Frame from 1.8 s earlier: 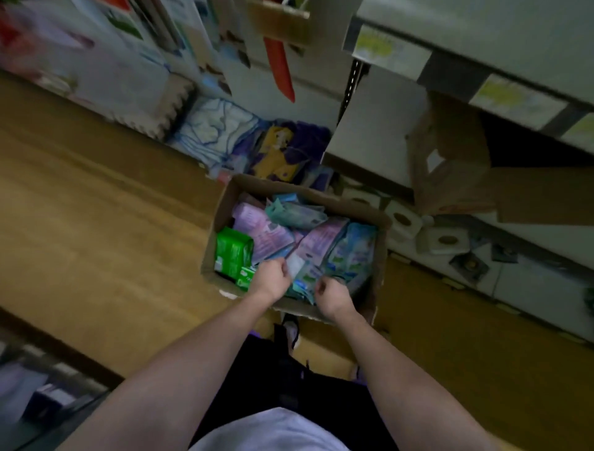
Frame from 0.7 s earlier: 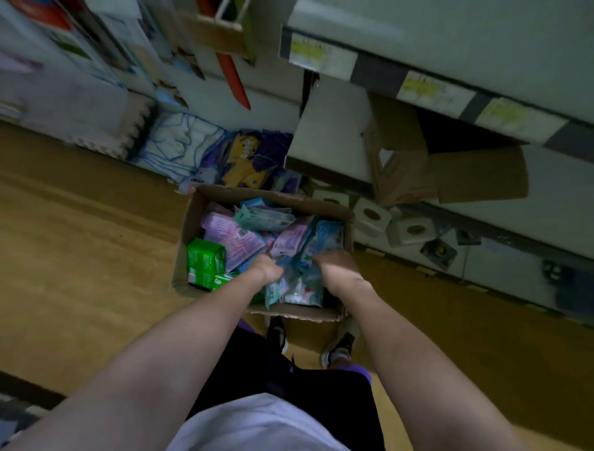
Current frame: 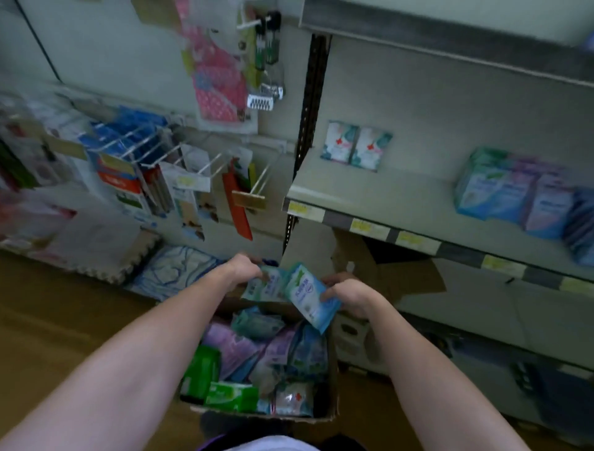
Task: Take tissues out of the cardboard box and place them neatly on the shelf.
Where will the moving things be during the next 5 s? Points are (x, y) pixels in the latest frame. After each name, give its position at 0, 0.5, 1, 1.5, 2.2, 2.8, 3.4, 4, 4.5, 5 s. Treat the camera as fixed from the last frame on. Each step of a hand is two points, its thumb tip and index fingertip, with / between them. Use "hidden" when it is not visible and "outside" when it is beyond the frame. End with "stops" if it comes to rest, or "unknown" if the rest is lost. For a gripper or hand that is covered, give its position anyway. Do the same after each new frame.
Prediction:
blue-green wet wipes packet: (266, 285) (320, 230) (407, 204) (457, 199) (483, 206) (493, 204) (489, 199) stops
blue-green wet wipes packet: (312, 298) (365, 232) (458, 221) (490, 214) (496, 183) hidden hidden hidden hidden hidden
green wipes pack: (201, 374) (201, 374) (201, 374) (201, 374) (201, 374) (201, 374) (201, 374) (201, 374) (201, 374) (203, 354)
left hand: (271, 280)/(261, 269) (328, 219)/(323, 205) (417, 184)/(407, 175) (465, 190)/(460, 181) (487, 205)/(479, 183) (487, 195)/(485, 183) (387, 217)/(379, 223) (271, 301)/(264, 298) (241, 362)/(240, 365) (221, 359)/(205, 340)
right hand: (321, 300)/(321, 288) (372, 246)/(365, 234) (457, 216)/(459, 213) (488, 223)/(494, 209) (495, 198)/(498, 193) (517, 212)/(527, 215) (410, 213)/(411, 214) (312, 305)/(312, 307) (278, 350)/(278, 358) (251, 355)/(253, 356)

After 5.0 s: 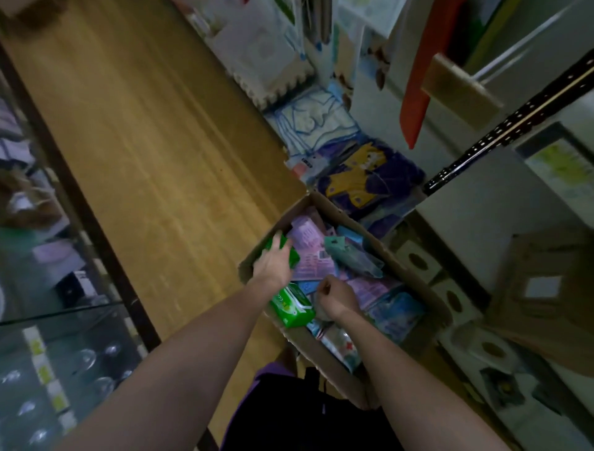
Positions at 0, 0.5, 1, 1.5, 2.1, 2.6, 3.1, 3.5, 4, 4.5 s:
green wipes pack: (281, 251) (269, 256) (320, 277) (590, 388) hidden hidden hidden hidden hidden hidden
left hand: (293, 270)/(289, 240) (289, 270)/(283, 257) (319, 275)/(322, 249) (553, 363)/outside unknown
right hand: (322, 291)/(322, 293) (323, 305)/(325, 307) (352, 301)/(355, 302) outside unknown

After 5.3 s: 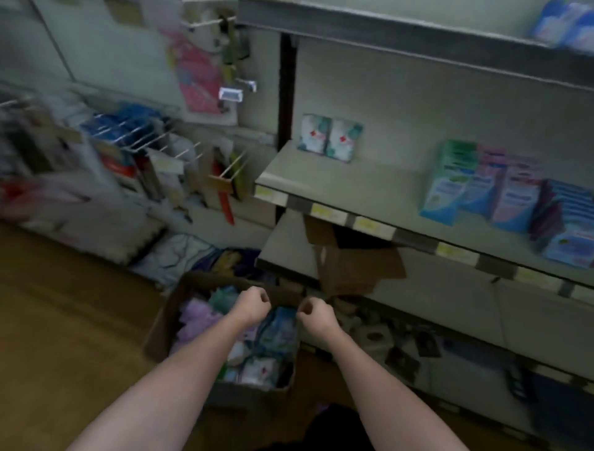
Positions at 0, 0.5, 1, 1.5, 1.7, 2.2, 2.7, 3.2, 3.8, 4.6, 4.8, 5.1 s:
green wipes pack: (205, 375) (205, 375) (211, 379) (214, 391) (220, 386) (245, 360) (313, 314) (436, 310) (578, 281) outside outside outside
left hand: (267, 303)/(270, 308) (205, 328)/(208, 333) (199, 353)/(190, 344) (210, 350)/(189, 360) (207, 361)/(197, 364) (238, 354)/(230, 342) (315, 324)/(310, 310) (453, 317)/(425, 291) outside/(588, 273) outside outside outside
right hand: (299, 311)/(299, 312) (248, 318)/(249, 319) (220, 359)/(220, 350) (215, 360)/(219, 357) (220, 353)/(224, 351) (262, 342)/(264, 337) (356, 322)/(357, 316) (478, 335)/(481, 333) outside outside outside outside

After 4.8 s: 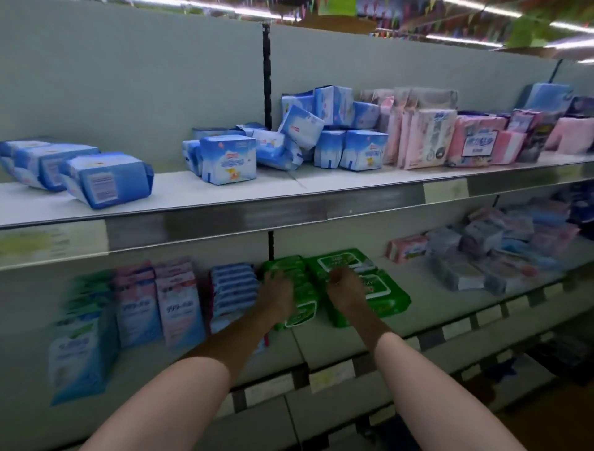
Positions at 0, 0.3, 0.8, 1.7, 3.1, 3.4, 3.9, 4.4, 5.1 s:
left hand: (300, 307)/(289, 284) (292, 302)/(291, 283) (299, 306)/(298, 276) (233, 369)/(228, 367) outside outside outside outside outside
right hand: (335, 285)/(332, 280) (328, 280)/(323, 277) (324, 277)/(320, 273) (270, 361)/(269, 356) outside outside outside outside outside

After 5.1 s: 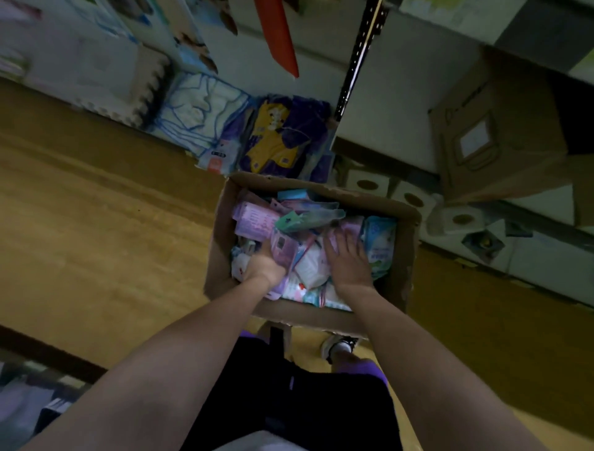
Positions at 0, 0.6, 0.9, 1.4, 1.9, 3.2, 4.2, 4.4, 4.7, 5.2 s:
pink and blue wipes packet: (281, 260) (290, 276) (331, 282) (447, 274) outside outside outside outside outside outside
pink and blue wipes packet: (345, 231) (344, 251) (392, 264) (542, 267) outside outside hidden hidden hidden hidden
left hand: (281, 263)/(272, 241) (302, 279)/(284, 248) (359, 282)/(346, 266) (481, 275)/(457, 254) outside outside outside outside outside outside
right hand: (334, 257)/(329, 232) (349, 252)/(352, 242) (407, 274)/(408, 247) (593, 299)/(592, 257) outside outside unknown

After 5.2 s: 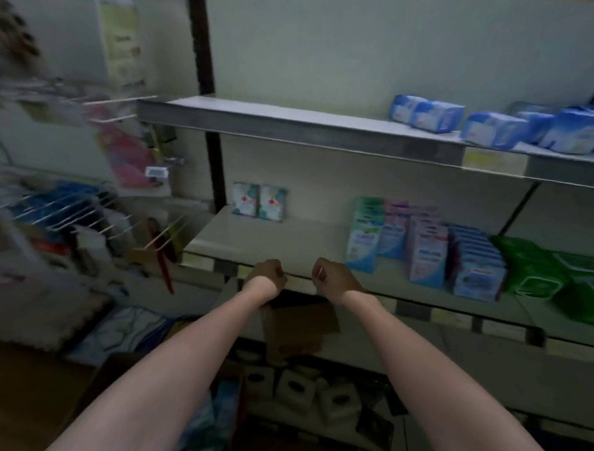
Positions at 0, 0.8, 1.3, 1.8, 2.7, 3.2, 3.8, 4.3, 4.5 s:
pink and blue wipes packet: (109, 412) (109, 412) (109, 412) (119, 410) (105, 400) (134, 372) (246, 345) (326, 326) (342, 318)
pink and blue wipes packet: hidden (161, 387) (161, 387) (151, 384) (159, 382) (181, 373) (296, 352) (372, 345) (391, 336)
left hand: (284, 276)/(279, 277) (115, 399)/(110, 405) (114, 427)/(113, 422) (126, 419)/(120, 426) (121, 416)/(120, 412) (141, 374)/(142, 375) (256, 329)/(257, 348) (336, 327)/(334, 327) (350, 314)/(349, 315)
right hand: (316, 279)/(317, 279) (171, 392)/(174, 391) (170, 393)/(171, 383) (163, 391)/(161, 379) (155, 383)/(164, 381) (173, 365)/(177, 373) (299, 335)/(288, 345) (383, 339)/(381, 334) (404, 335)/(397, 329)

